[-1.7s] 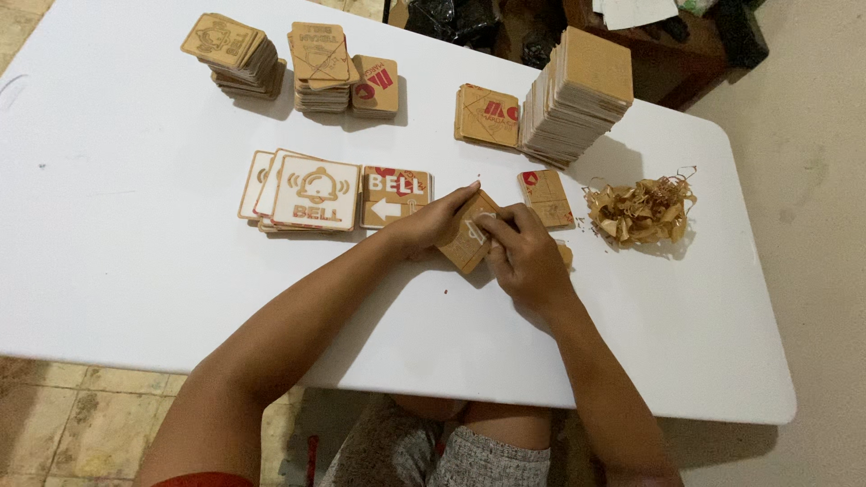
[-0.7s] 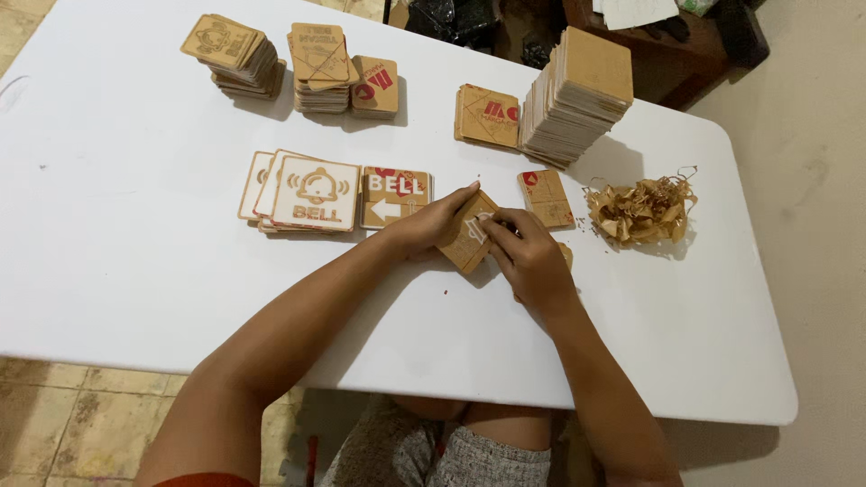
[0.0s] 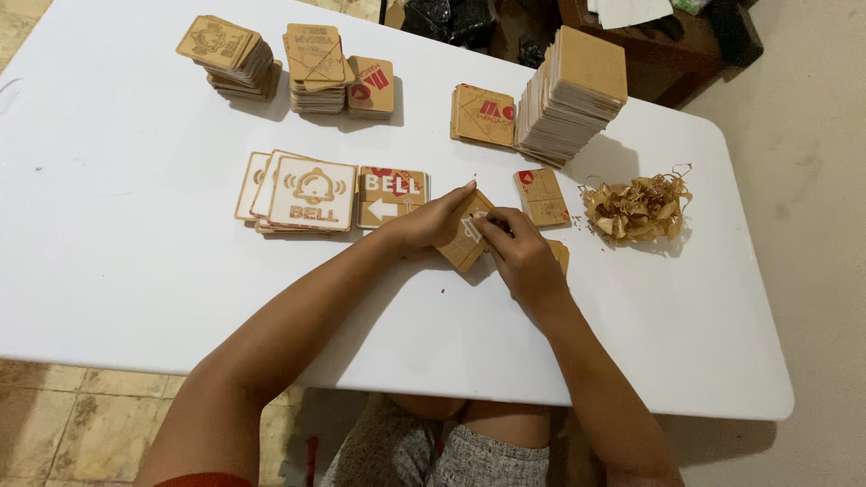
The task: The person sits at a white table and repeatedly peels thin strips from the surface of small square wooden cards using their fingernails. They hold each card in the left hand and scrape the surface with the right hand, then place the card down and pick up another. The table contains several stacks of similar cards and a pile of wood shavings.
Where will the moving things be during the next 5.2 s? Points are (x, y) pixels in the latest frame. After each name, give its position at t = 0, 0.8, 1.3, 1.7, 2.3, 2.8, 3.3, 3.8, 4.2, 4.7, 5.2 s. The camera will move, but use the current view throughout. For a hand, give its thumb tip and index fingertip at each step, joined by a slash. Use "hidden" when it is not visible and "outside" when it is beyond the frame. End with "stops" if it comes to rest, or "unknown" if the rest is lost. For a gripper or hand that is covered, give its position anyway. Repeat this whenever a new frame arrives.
left hand: (492, 186)/(501, 193) (473, 178)/(508, 217) (478, 180)/(506, 217) (486, 215)/(501, 213) (466, 172)/(506, 206) (470, 166)/(508, 204) (467, 166)/(503, 209) (473, 171)/(512, 206) (474, 173)/(509, 201) (472, 170)/(506, 208) (470, 169)/(498, 199)
right hand: (486, 242)/(474, 221) (617, 204)/(607, 181) (664, 215)/(658, 193) (663, 211)/(670, 188) (652, 200)/(655, 173) (493, 253)/(480, 245) (497, 256)/(486, 251) (497, 254)/(482, 253) (497, 256)/(484, 255) (490, 256)/(479, 249) (492, 255)/(481, 247)

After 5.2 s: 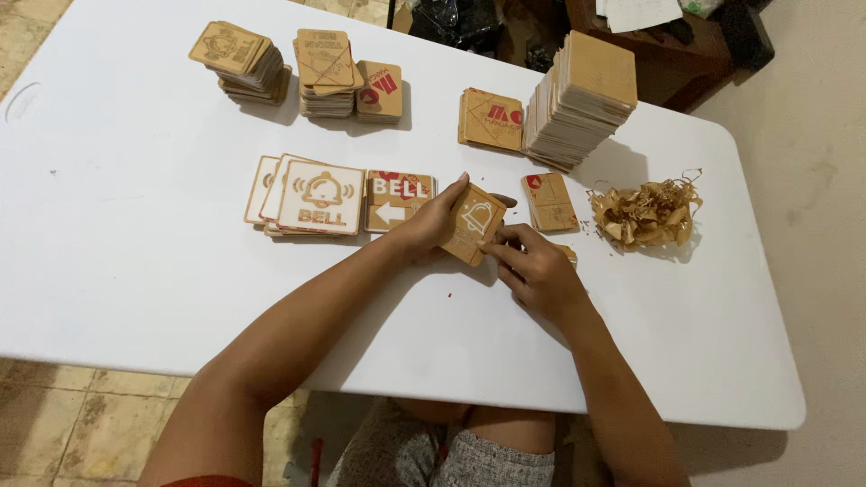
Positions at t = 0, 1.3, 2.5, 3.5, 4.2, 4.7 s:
right hand: (497, 259)/(486, 251) (670, 229)/(679, 193) (493, 258)/(482, 253) (494, 263)/(478, 251) (495, 265)/(478, 250) (508, 252)/(492, 240)

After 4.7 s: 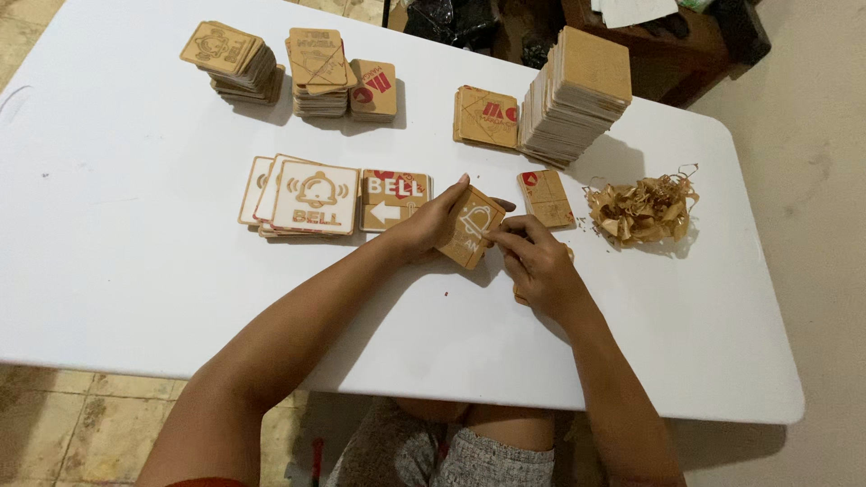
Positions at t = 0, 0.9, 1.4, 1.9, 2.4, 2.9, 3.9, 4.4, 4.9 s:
left hand: (484, 176)/(510, 209) (465, 174)/(506, 207) (468, 176)/(511, 207) (473, 175)/(509, 211) (477, 180)/(510, 208) (478, 181)/(514, 211) (473, 181)/(507, 204) stops
right hand: (505, 249)/(489, 237) (664, 227)/(658, 205) (490, 252)/(478, 242) (486, 255)/(476, 251) (482, 254)/(471, 244) (487, 261)/(470, 247) (593, 209)/(581, 195) (668, 225)/(675, 192) (527, 230)/(521, 216)

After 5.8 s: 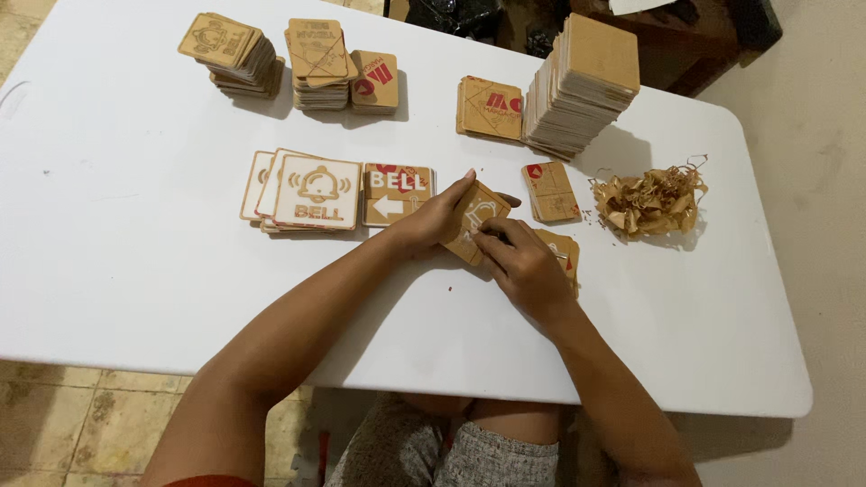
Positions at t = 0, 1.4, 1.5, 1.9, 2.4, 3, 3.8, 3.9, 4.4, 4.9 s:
right hand: (483, 251)/(473, 240) (481, 247)/(469, 234) (480, 250)/(469, 238) (480, 250)/(465, 237) (486, 253)/(472, 241) (668, 212)/(659, 190) (525, 230)/(516, 219) (488, 245)/(476, 235) (479, 243)/(470, 236) (480, 244)/(470, 238)

